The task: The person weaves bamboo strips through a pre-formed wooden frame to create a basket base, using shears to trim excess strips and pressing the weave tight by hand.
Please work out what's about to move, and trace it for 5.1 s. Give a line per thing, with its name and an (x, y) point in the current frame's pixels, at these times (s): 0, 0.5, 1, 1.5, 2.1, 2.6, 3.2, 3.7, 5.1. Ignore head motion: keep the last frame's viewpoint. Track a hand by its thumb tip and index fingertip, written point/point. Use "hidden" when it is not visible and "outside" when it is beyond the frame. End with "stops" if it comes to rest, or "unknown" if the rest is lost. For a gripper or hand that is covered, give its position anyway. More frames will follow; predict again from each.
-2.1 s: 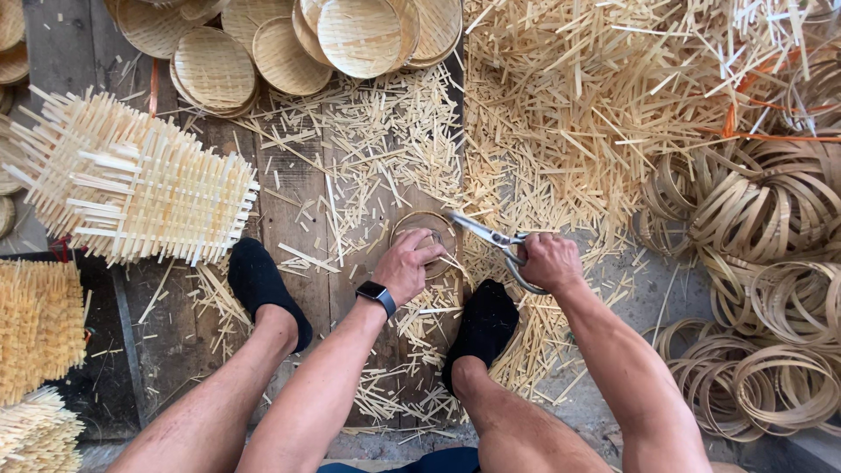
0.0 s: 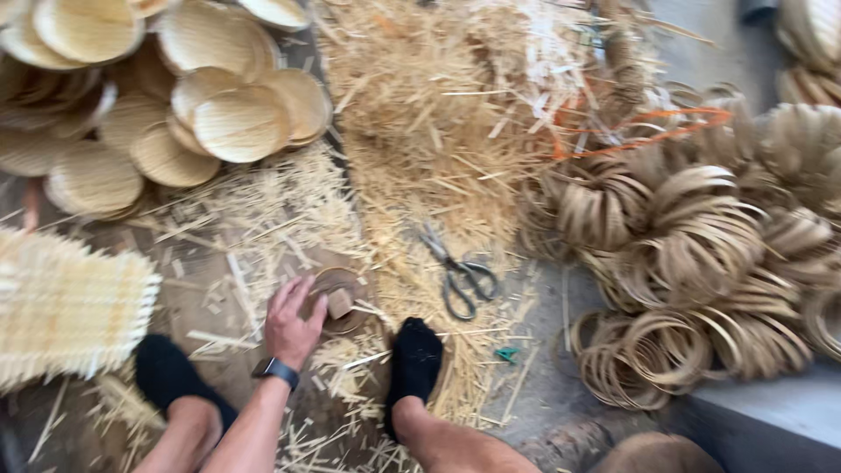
round wooden mold with block handle: (338, 302) (350, 307) (349, 322) (346, 307) (343, 309) (348, 317) (372, 316) (366, 320) (321, 299)
small round woven bamboo basket: (338, 300) (340, 304) (338, 321) (338, 313) (326, 315) (331, 319) (297, 332) outside hidden
woven bamboo mat: (72, 309) (72, 309) (72, 309) (72, 309) (72, 309) (72, 309) (72, 309) (72, 309) (49, 315)
left hand: (323, 303)/(313, 281) (332, 288)/(328, 282) (330, 296)/(329, 290) (318, 321)/(324, 312) (322, 320)/(317, 309) (328, 294)/(335, 293) (281, 292)/(284, 292) (217, 200)/(236, 236) outside

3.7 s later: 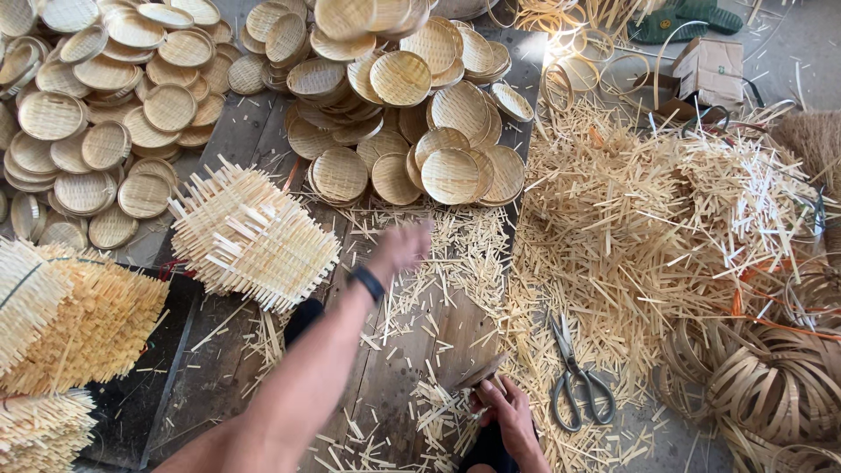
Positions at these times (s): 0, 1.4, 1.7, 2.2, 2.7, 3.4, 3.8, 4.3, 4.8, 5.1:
round wooden mold with block handle: (478, 373) (444, 334) (442, 338) (442, 334) hidden hidden hidden hidden hidden hidden
woven bamboo mat: (276, 252) (283, 247) (300, 242) (335, 244) (451, 333) (447, 325) stops
bunch of bamboo hoops: hidden hidden hidden hidden (687, 341) (687, 341) (741, 359) (694, 386) (657, 405) (657, 405)
left hand: (429, 220)/(422, 251) (243, 224)/(227, 224) (284, 265)/(251, 249) (299, 259)/(289, 261) (412, 333)/(399, 311) (421, 328)/(412, 317) (411, 319)/(396, 304) (392, 307)/(384, 299) (382, 302)/(375, 294) (379, 301)/(372, 295)
right hand: (487, 382)/(479, 380) (465, 352)/(459, 363) (467, 355)/(460, 367) (467, 354)/(459, 362) (478, 347)/(481, 340) (478, 342)/(484, 333) (684, 380)/(708, 381) (643, 400)/(662, 399) (719, 438)/(734, 433) (728, 388)/(715, 393)

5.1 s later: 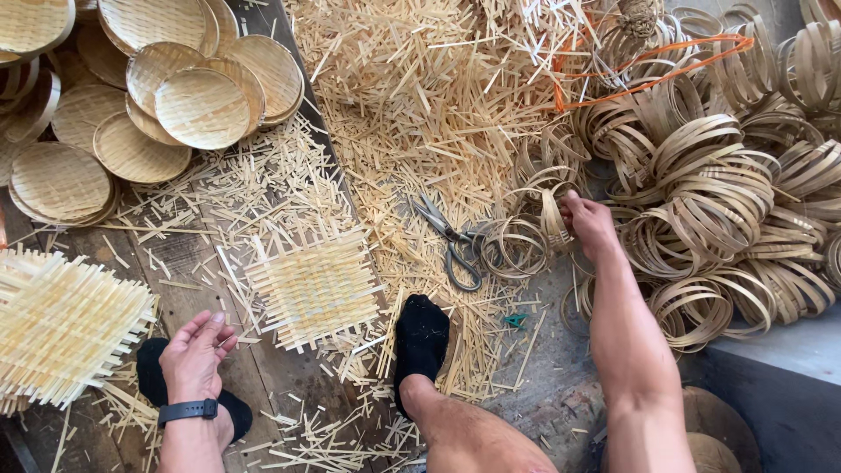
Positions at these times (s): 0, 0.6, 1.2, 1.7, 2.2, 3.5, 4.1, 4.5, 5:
thin bamboo hoop: (562, 210) (617, 174) (374, 342) (364, 358) (331, 337) (319, 307) (319, 309) (320, 308) (320, 316)
left hand: (219, 318)/(210, 315) (248, 287)/(230, 277) (314, 285)/(336, 303) (292, 277)/(321, 319) (281, 297)/(296, 311) (283, 312)/(278, 306) (286, 316)/(279, 312) (287, 316)/(278, 309) (283, 307)/(278, 313)
right hand: (567, 195)/(561, 203) (592, 199)/(590, 197) (352, 298)/(348, 285) (337, 311)/(322, 303) (360, 284)/(354, 309) (344, 287)/(347, 278) (346, 290)/(346, 282) stops

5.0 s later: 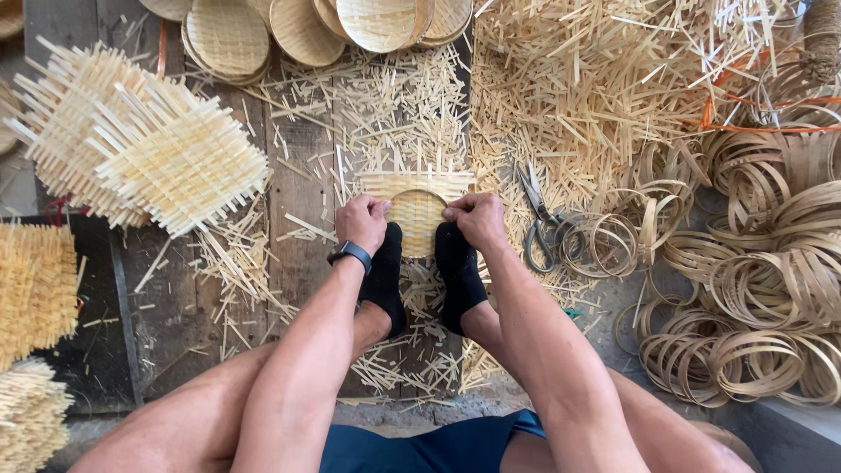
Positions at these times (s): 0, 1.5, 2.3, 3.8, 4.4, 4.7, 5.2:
large metal shears: (544, 218) (544, 218) (544, 218) (528, 250) (500, 224) (494, 219) (496, 214)
round wooden mold with block handle: hidden hidden hidden (416, 194) (430, 204) stops
woven bamboo mat: (417, 214) (424, 210) (424, 219) (417, 188) (433, 197) stops
thin bamboo hoop: (417, 223) (423, 215) (421, 222) (415, 193) (430, 202) stops
left hand: (388, 201)/(379, 206) (423, 173)/(418, 181) (414, 194)/(405, 194) (427, 212)/(413, 178) (437, 223)/(434, 187) (434, 223)/(438, 187) (428, 226)/(428, 189)
right hand: (446, 212)/(452, 206) (442, 187)/(449, 193) (468, 182)/(476, 194) (517, 264)/(537, 265) (514, 243)/(527, 232) (512, 230)/(524, 222) (513, 224)/(525, 219)

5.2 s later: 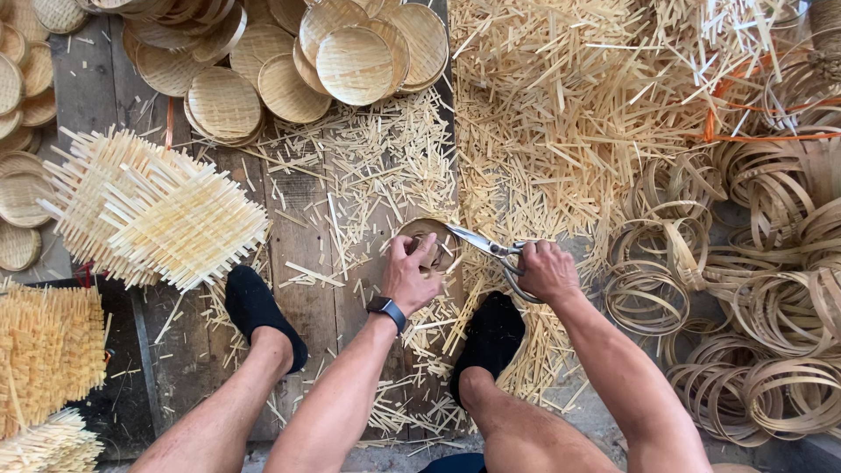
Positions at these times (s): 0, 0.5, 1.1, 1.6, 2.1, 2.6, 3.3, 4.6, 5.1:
large metal shears: (499, 251) (495, 250) (481, 244) (477, 243) (478, 244) (475, 243) (483, 244) (525, 220) (510, 219)
round wooden mold with block handle: (427, 248) (427, 254) (423, 255) (427, 255) (428, 254) (425, 254) (421, 252) (423, 257) (436, 268)
woven bamboo mat: (427, 244) (427, 249) (423, 250) (424, 250) (426, 250) (423, 250) (420, 250) (423, 257) (435, 269)
thin bamboo hoop: (427, 247) (427, 251) (423, 254) (424, 254) (426, 254) (423, 254) (420, 252) (423, 257) (435, 269)
left hand: (428, 269)/(425, 234) (432, 269)/(427, 240) (414, 264)/(433, 244) (424, 267)/(438, 248) (419, 265)/(434, 245) (434, 267)/(424, 237) (437, 272)/(433, 243) (406, 239)/(397, 229) (418, 246)/(414, 244)
right hand: (517, 261)/(530, 254) (517, 260)/(530, 250) (495, 259)/(517, 242) (500, 258)/(516, 239) (498, 259)/(515, 244) (491, 259)/(511, 242) (499, 259)/(517, 238) (499, 254)/(516, 235) (456, 249)/(458, 254)

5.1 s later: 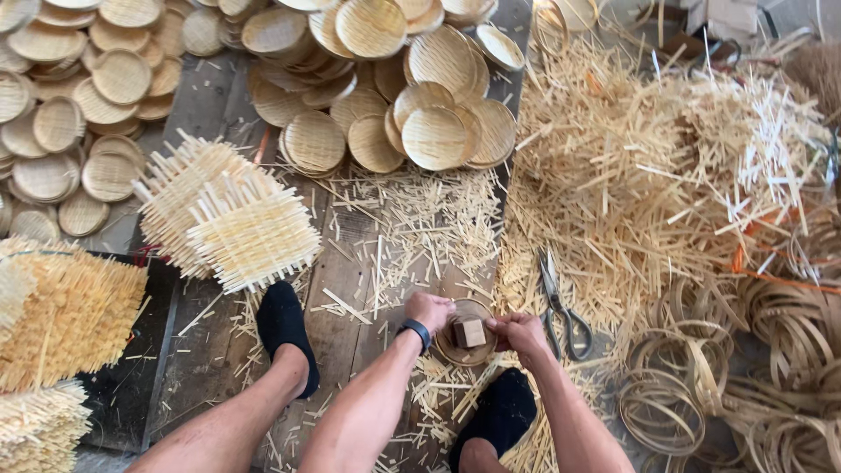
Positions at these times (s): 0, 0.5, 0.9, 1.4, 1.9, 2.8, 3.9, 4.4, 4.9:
round wooden mold with block handle: (467, 332) (457, 312) (456, 312) (468, 317) (468, 317) (482, 336) (457, 307) (456, 310) hidden
woven bamboo mat: (465, 334) (456, 312) (453, 310) (462, 310) (462, 307) (386, 102) hidden hidden hidden
woven bamboo mat: (256, 234) (256, 234) (256, 234) (256, 234) (256, 234) (256, 234) (265, 230) (255, 200) (453, 306)
thin bamboo hoop: (465, 334) (456, 312) (453, 310) (462, 310) (462, 307) (386, 102) hidden hidden hidden
left hand: (453, 308)/(450, 305) (439, 319)/(444, 321) (435, 317)/(439, 310) (454, 303)/(453, 299) (458, 294)/(459, 289) (359, 159)/(383, 163) (241, 248)/(218, 240) (233, 218)/(219, 228) (422, 286)/(409, 278)
right hand: (490, 319)/(490, 325) (477, 326)/(478, 330) (488, 318)/(486, 333) (455, 334)/(476, 331) (457, 334)/(476, 326) (494, 344)/(486, 343) (475, 320)/(468, 326) (473, 322)/(467, 329) (492, 309)/(495, 309)

